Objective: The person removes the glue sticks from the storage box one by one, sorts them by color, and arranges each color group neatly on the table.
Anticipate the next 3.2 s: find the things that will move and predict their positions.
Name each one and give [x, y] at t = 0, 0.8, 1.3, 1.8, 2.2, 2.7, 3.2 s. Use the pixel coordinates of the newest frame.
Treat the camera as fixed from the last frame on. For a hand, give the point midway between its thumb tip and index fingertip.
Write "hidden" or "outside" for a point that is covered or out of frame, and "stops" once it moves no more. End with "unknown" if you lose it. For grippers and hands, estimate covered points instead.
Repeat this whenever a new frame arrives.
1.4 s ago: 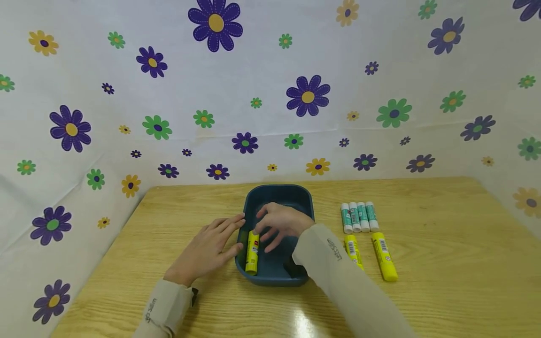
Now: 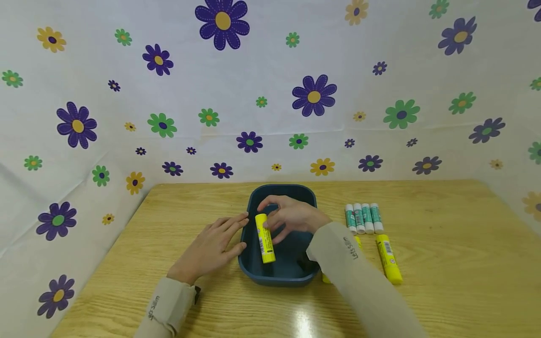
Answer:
yellow glue stick: [265, 238] [294, 216] [324, 214] [349, 219] [368, 223] [400, 230] [411, 244]
right hand: [262, 216] [292, 196] [320, 194] [345, 200] [361, 203] [392, 208] [402, 223]

